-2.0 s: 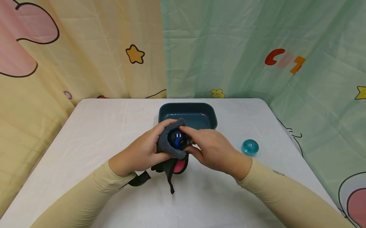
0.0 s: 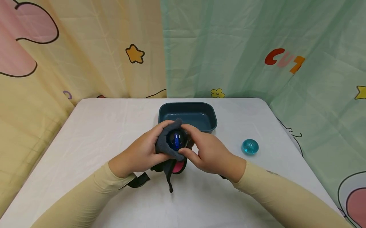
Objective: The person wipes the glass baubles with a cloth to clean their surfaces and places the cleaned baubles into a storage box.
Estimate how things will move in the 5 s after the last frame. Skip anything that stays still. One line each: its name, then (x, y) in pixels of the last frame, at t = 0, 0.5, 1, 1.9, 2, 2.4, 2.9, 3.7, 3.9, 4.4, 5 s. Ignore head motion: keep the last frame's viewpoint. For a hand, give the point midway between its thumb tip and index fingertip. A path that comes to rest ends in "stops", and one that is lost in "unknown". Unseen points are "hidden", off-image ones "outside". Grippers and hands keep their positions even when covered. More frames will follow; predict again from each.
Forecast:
dark gray cleaning cloth: (164, 148) (165, 149) (163, 148) (164, 149) (163, 148) (163, 147) (160, 139) (143, 139) (142, 139) (143, 139) (145, 142)
dark blue glass ball: (177, 139) (178, 140) (176, 139) (177, 141) (176, 140) (176, 139) (177, 135) (184, 107) (179, 106) (173, 112) (170, 118)
left hand: (175, 139) (176, 140) (175, 139) (175, 140) (175, 140) (175, 139) (165, 135) (144, 136) (143, 135) (144, 135) (147, 137)
right hand: (178, 141) (180, 144) (180, 141) (179, 143) (178, 142) (176, 140) (179, 136) (183, 106) (178, 105) (171, 113) (169, 118)

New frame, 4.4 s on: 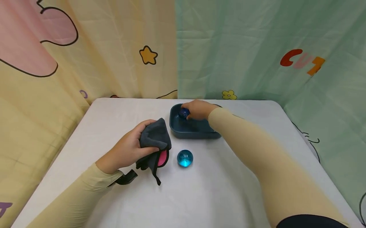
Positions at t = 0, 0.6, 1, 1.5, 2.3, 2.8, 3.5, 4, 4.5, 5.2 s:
dark gray cleaning cloth: (155, 139) (157, 142) (157, 143) (157, 143) (156, 145) (158, 146) (163, 145) (170, 151) stops
dark blue glass ball: (184, 113) (181, 119) (181, 119) (181, 118) (183, 126) stops
turquoise glass ball: (185, 158) (185, 158) (185, 158) (185, 158) (185, 158) (185, 159) (183, 144) (182, 141) (183, 141) (184, 144)
left hand: (156, 135) (159, 137) (159, 138) (159, 139) (158, 140) (160, 142) (166, 142) (178, 143) (181, 141) (182, 143)
right hand: (182, 114) (179, 119) (180, 119) (178, 116) (180, 156) (183, 161) (181, 146) (181, 142) (183, 142) (185, 145)

